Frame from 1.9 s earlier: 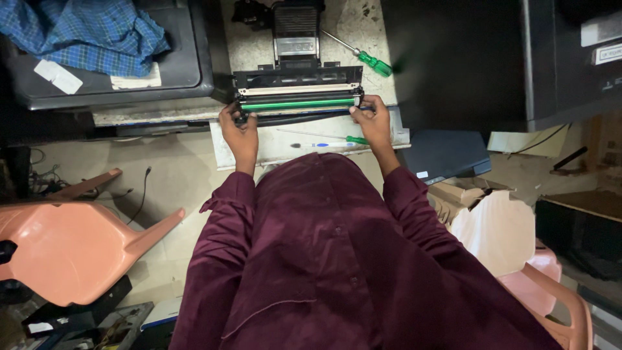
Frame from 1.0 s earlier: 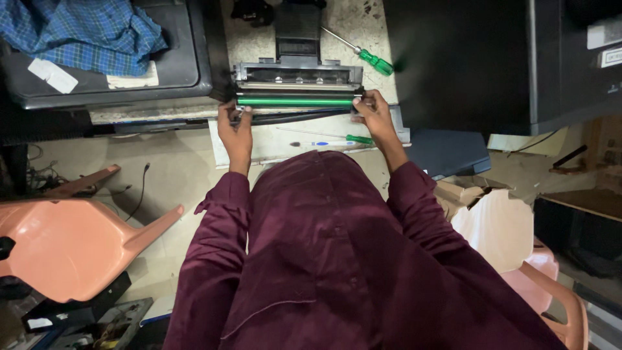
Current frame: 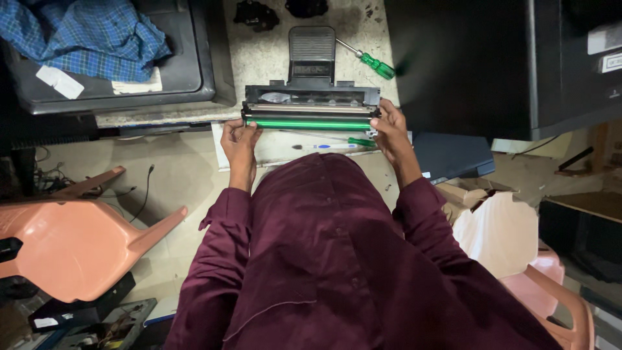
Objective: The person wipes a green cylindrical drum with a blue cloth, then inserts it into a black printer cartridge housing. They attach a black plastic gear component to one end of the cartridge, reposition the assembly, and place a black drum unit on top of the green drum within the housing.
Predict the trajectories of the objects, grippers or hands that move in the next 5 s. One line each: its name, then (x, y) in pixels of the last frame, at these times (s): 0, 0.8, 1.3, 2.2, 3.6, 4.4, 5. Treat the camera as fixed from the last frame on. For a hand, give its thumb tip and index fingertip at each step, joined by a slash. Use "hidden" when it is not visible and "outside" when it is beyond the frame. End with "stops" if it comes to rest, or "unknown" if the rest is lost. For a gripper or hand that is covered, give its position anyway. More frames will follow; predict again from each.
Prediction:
black toner cartridge with green drum: (311, 105) (313, 106) (301, 108) (255, 130) (266, 115) (247, 139) (258, 149)
left hand: (253, 122)/(244, 120) (291, 135)/(291, 128) (281, 140)/(281, 118) (187, 132)/(209, 93) (211, 149)/(227, 119) (219, 180)/(219, 151) (244, 189)/(239, 154)
right hand: (371, 120)/(369, 100) (390, 121)/(378, 99) (399, 134)/(385, 95) (379, 239)/(364, 154) (399, 196)/(385, 107) (361, 182)/(358, 114) (348, 174)/(348, 109)

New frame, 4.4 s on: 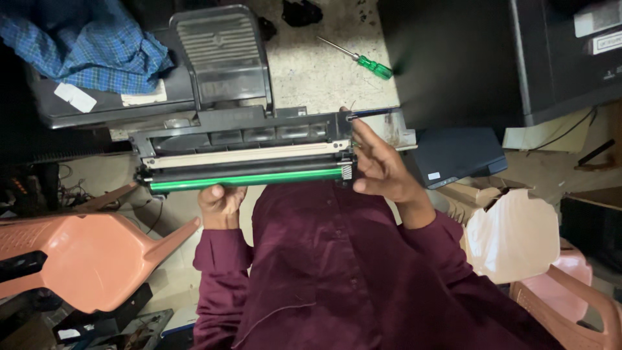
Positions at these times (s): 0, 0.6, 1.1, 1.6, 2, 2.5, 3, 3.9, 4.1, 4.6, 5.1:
black toner cartridge with green drum: (245, 149) (256, 158) (261, 158) (240, 160) (205, 165) (200, 176) (197, 169) (194, 127) (198, 98) (192, 43) (190, 43)
black plastic end cap with metal pins: (302, 13) (302, 13) (302, 13) (302, 13) (302, 13) (302, 13) (295, 10) (325, 34) (344, 62) (350, 155) hidden
left hand: (221, 189)/(220, 161) (245, 197)/(240, 163) (250, 197)/(247, 165) (231, 196)/(231, 171) (189, 200)/(190, 171) (176, 210)/(178, 178) (168, 202)/(172, 172) (135, 150)/(155, 112) (129, 101)/(154, 71) (137, 24)/(167, 8) (135, 27)/(157, 11)
right hand: (357, 188)/(352, 121) (345, 180)/(343, 116) (348, 176)/(349, 115) (336, 179)/(334, 117) (344, 155)/(306, 123) (316, 43)/(325, 21) (312, 29)/(312, 5) (348, 43)/(353, 26) (361, 56)/(364, 45) (374, 119)/(382, 103) (304, 173)/(307, 188)

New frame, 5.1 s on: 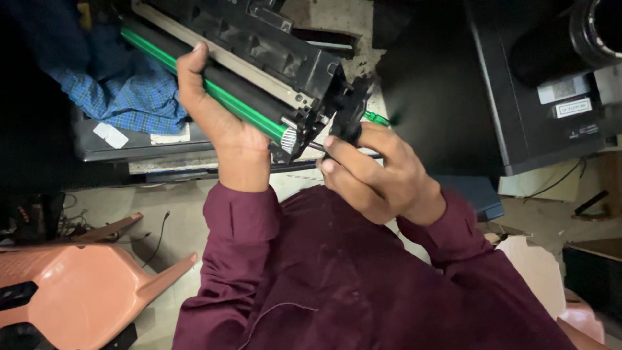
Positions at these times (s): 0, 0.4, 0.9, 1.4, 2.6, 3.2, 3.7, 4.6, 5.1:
black toner cartridge with green drum: (233, 63) (227, 64) (208, 63) (195, 60) (185, 66) (178, 74) (176, 76) (177, 90) (179, 100)
black plastic end cap with metal pins: (350, 112) (336, 107) (328, 102) (337, 107) (348, 128) (346, 132) (348, 135) stops
left hand: (197, 48)/(213, 40) (190, 61)/(203, 48) (180, 68)/(194, 51) (177, 68)/(189, 49) (176, 76)/(185, 65) (177, 93)/(184, 84) (170, 100)/(180, 89) (177, 122)/(187, 111) (178, 140)/(186, 147)
right hand: (319, 158)/(324, 161) (326, 163)/(380, 123) (327, 158)/(349, 104) (336, 154)/(359, 113) (346, 153)/(365, 82) (350, 159)/(354, 90) (343, 166)/(363, 92) (355, 174)/(368, 93) (369, 178)/(362, 96)

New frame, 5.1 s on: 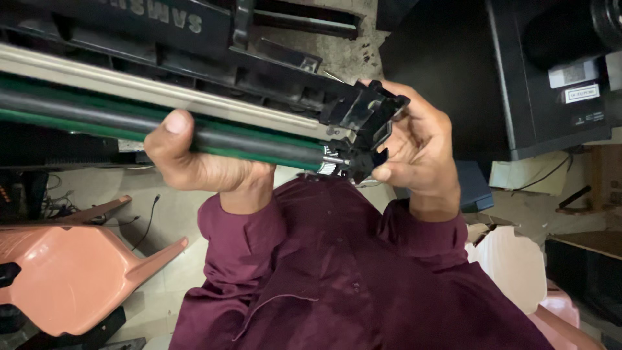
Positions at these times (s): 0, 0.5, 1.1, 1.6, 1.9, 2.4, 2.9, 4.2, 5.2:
black toner cartridge with green drum: (175, 83) (172, 86) (166, 83) (174, 72) (168, 69) (169, 68) (162, 83) (158, 93) (111, 115)
black plastic end cap with metal pins: (371, 128) (378, 134) (388, 147) (368, 133) (391, 138) (366, 144) (365, 139) (349, 132) (342, 117)
left hand: (174, 126)/(183, 134) (170, 124)/(176, 131) (154, 114)/(168, 99) (157, 97)/(168, 66) (146, 89)/(158, 63) (150, 90)/(152, 58) (145, 118)/(155, 103) (146, 126)/(150, 111) (67, 137)/(73, 125)
right hand: (377, 172)/(371, 86) (374, 182)/(375, 86) (365, 197)/(400, 104) (323, 169)/(412, 99) (376, 185)/(401, 94) (355, 187)/(385, 99) (363, 179)/(369, 102) (348, 172)/(355, 93) (342, 122)/(348, 96)

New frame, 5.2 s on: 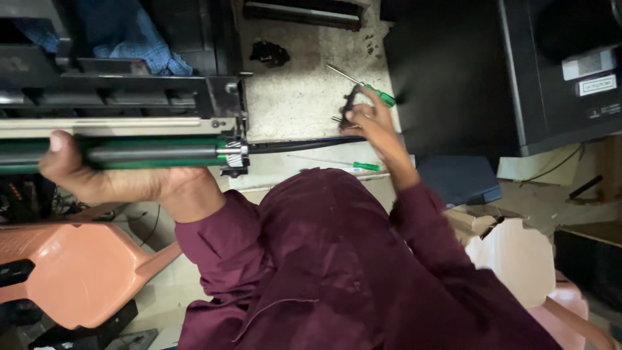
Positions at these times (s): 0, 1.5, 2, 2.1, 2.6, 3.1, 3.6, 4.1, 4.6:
black toner cartridge with green drum: (107, 117) (104, 104) (147, 90) (150, 89) (157, 90) (160, 89) (160, 89) stops
black plastic end cap with metal pins: (349, 109) hidden hidden hidden (326, 79) stops
black plastic end cap: (269, 53) (306, 53) (340, 68) (343, 78) (331, 105) (337, 110) (337, 112) (345, 118) (326, 149)
left hand: (63, 140)/(70, 128) (111, 121)/(116, 92) (145, 103)/(152, 79) (149, 103)/(155, 79) (154, 101)/(161, 82) (157, 103)/(165, 85) (159, 100)/(166, 85) (158, 99)/(165, 88) (165, 99)/(172, 88)
right hand: (349, 114)/(357, 87) (322, 56)/(309, 50) (356, 81)/(339, 65) (356, 85)/(339, 71) (349, 101)/(333, 95) (322, 128)/(339, 87) (367, 99)/(340, 95) (369, 120)/(333, 89) (311, 194)/(328, 117)

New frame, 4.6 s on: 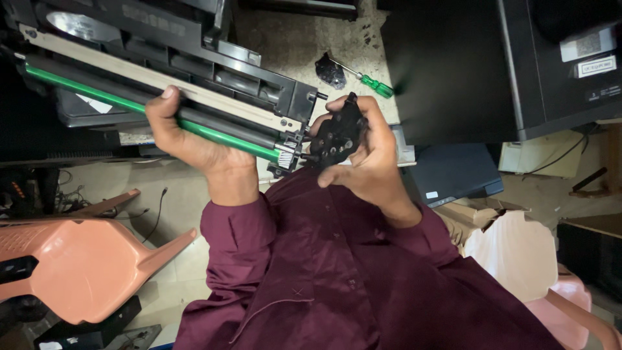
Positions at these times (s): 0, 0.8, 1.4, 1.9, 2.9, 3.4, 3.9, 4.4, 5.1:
black toner cartridge with green drum: (167, 80) (160, 87) (158, 97) (158, 99) (168, 98) (169, 93) (164, 85) (152, 101) (156, 98)
black plastic end cap: (338, 134) (342, 128) (339, 125) (341, 121) (308, 163) (312, 153) (334, 159) (320, 125) (297, 76)
left hand: (168, 92)/(174, 81) (169, 108)/(179, 87) (171, 119)/(176, 100) (184, 133)/(187, 115) (144, 117)/(139, 51) (146, 106)/(148, 59) (142, 97)/(151, 55) (132, 113)/(139, 77) (142, 116)/(148, 82)
right hand: (319, 185)/(334, 107) (334, 167)/(332, 103) (338, 163)/(332, 103) (332, 159)/(330, 105) (280, 221)/(330, 142) (282, 208)/(330, 130) (322, 157)/(330, 170) (321, 122)/(314, 119) (339, 79)/(350, 78)

